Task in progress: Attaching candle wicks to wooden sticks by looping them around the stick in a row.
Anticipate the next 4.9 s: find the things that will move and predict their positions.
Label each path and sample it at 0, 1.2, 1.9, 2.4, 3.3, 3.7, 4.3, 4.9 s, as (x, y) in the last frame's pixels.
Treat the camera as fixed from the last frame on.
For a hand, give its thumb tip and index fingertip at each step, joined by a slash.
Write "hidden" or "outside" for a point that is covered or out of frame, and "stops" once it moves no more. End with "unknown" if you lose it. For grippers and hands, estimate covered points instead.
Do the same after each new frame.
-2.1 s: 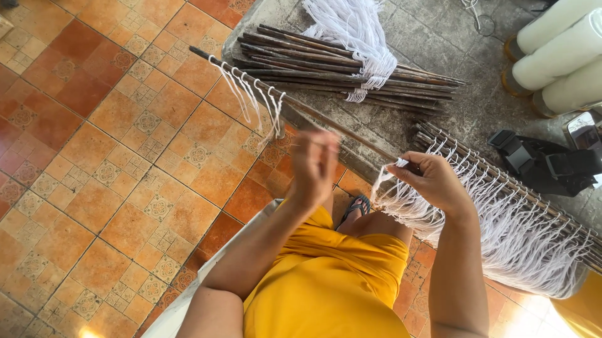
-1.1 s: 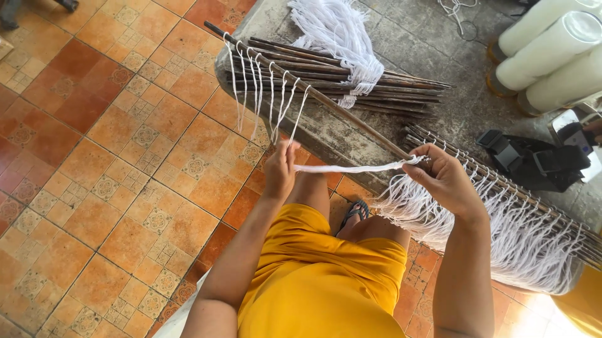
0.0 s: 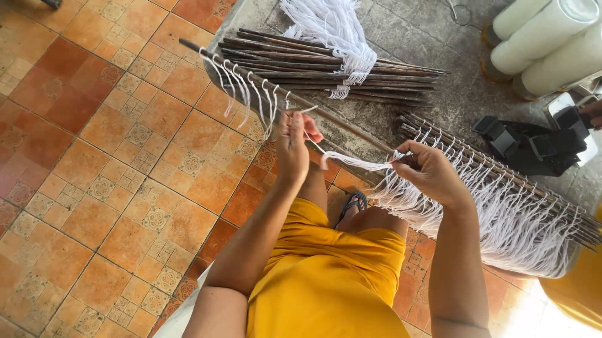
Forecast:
dark wooden stick: (296, 100) (287, 111) (295, 107) (295, 114) (297, 113) (309, 103) (281, 105) (282, 112)
small bunch of white wicks: (360, 163) (373, 169) (363, 171) (359, 173) (365, 175) (378, 175) (378, 164) (367, 165)
left hand: (297, 116)/(310, 123) (359, 153)/(362, 155) (337, 149)/(343, 152) (295, 127)/(304, 130) (304, 133)/(310, 132) (297, 168)/(300, 169) (375, 167)/(376, 167) (353, 152)/(354, 157)
right hand: (399, 171)/(395, 161) (388, 170)/(388, 164) (396, 174)/(395, 165) (400, 177)/(399, 173) (396, 176)/(397, 172) (405, 169)/(406, 166) (382, 168)/(383, 164) (382, 169)/(384, 163)

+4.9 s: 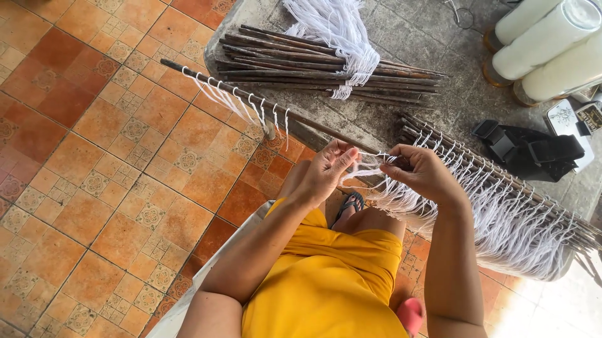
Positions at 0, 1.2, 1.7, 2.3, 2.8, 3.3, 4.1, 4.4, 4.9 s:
dark wooden stick: (284, 112) (285, 102) (286, 104) (289, 110) (299, 97) (285, 92) (305, 87) (293, 95) (298, 99)
left hand: (356, 154)/(357, 159) (373, 167)/(369, 162) (321, 134)/(323, 130) (307, 135)/(315, 134) (311, 177)/(314, 179) (369, 158)/(371, 160) (302, 178)/(302, 177) (362, 170)/(359, 164) (355, 146)/(359, 150)
right hand: (384, 172)/(386, 166) (376, 164)/(376, 150) (379, 166)/(378, 161) (382, 167)/(381, 162) (390, 161)/(392, 156) (379, 162)/(380, 157) (393, 158)/(395, 153) (385, 161)/(385, 154) (387, 165)/(386, 157)

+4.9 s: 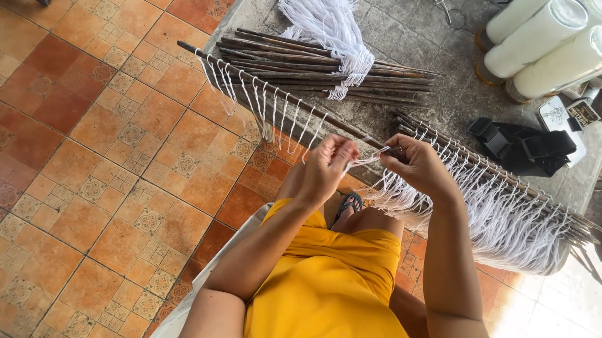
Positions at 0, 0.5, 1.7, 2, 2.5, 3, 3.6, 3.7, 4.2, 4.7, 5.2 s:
dark wooden stick: (293, 100) (292, 98) (283, 93) (287, 87) (286, 88) (279, 87) (273, 86) (275, 73) (273, 86) stops
small bunch of white wicks: (367, 161) (358, 160) (367, 150) (372, 147) (372, 148) (374, 152) (379, 160) (379, 159) (374, 161) (374, 158) hidden
left hand: (351, 144)/(356, 149) (320, 139)/(313, 123) (346, 156)/(347, 147) (362, 169)/(360, 147) (359, 159)/(349, 126) (374, 161)/(370, 147) (377, 172)/(377, 174) (363, 180)/(362, 182) (357, 158)/(351, 142) (348, 170)/(343, 171) (340, 143)/(341, 114)
right hand: (383, 163)/(382, 155) (385, 163)/(382, 156) (393, 149)/(385, 143) (403, 148)/(391, 138) (404, 149)/(389, 140) (400, 149)/(384, 142) (397, 133)/(382, 134) (406, 129)/(390, 130) (405, 138)/(393, 133) (413, 140)/(400, 134) (410, 144)/(400, 138)

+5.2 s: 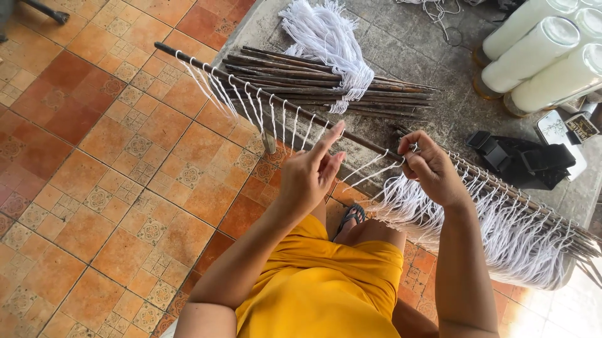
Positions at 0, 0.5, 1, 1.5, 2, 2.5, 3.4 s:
dark wooden stick: (280, 102) (287, 111) (285, 112) (285, 110) (293, 116) (305, 118) (318, 128)
left hand: (341, 156)/(342, 128) (331, 154)/(327, 124) (353, 174)/(355, 142) (312, 147)/(295, 115) (306, 146)/(289, 116) (292, 139)/(273, 110) (271, 126)/(257, 102)
right hand: (410, 157)/(400, 151) (408, 161)/(396, 153) (406, 160)/(394, 153) (412, 161)/(401, 155) (417, 163)/(404, 157) (422, 170)/(412, 164) (433, 176)/(422, 174)

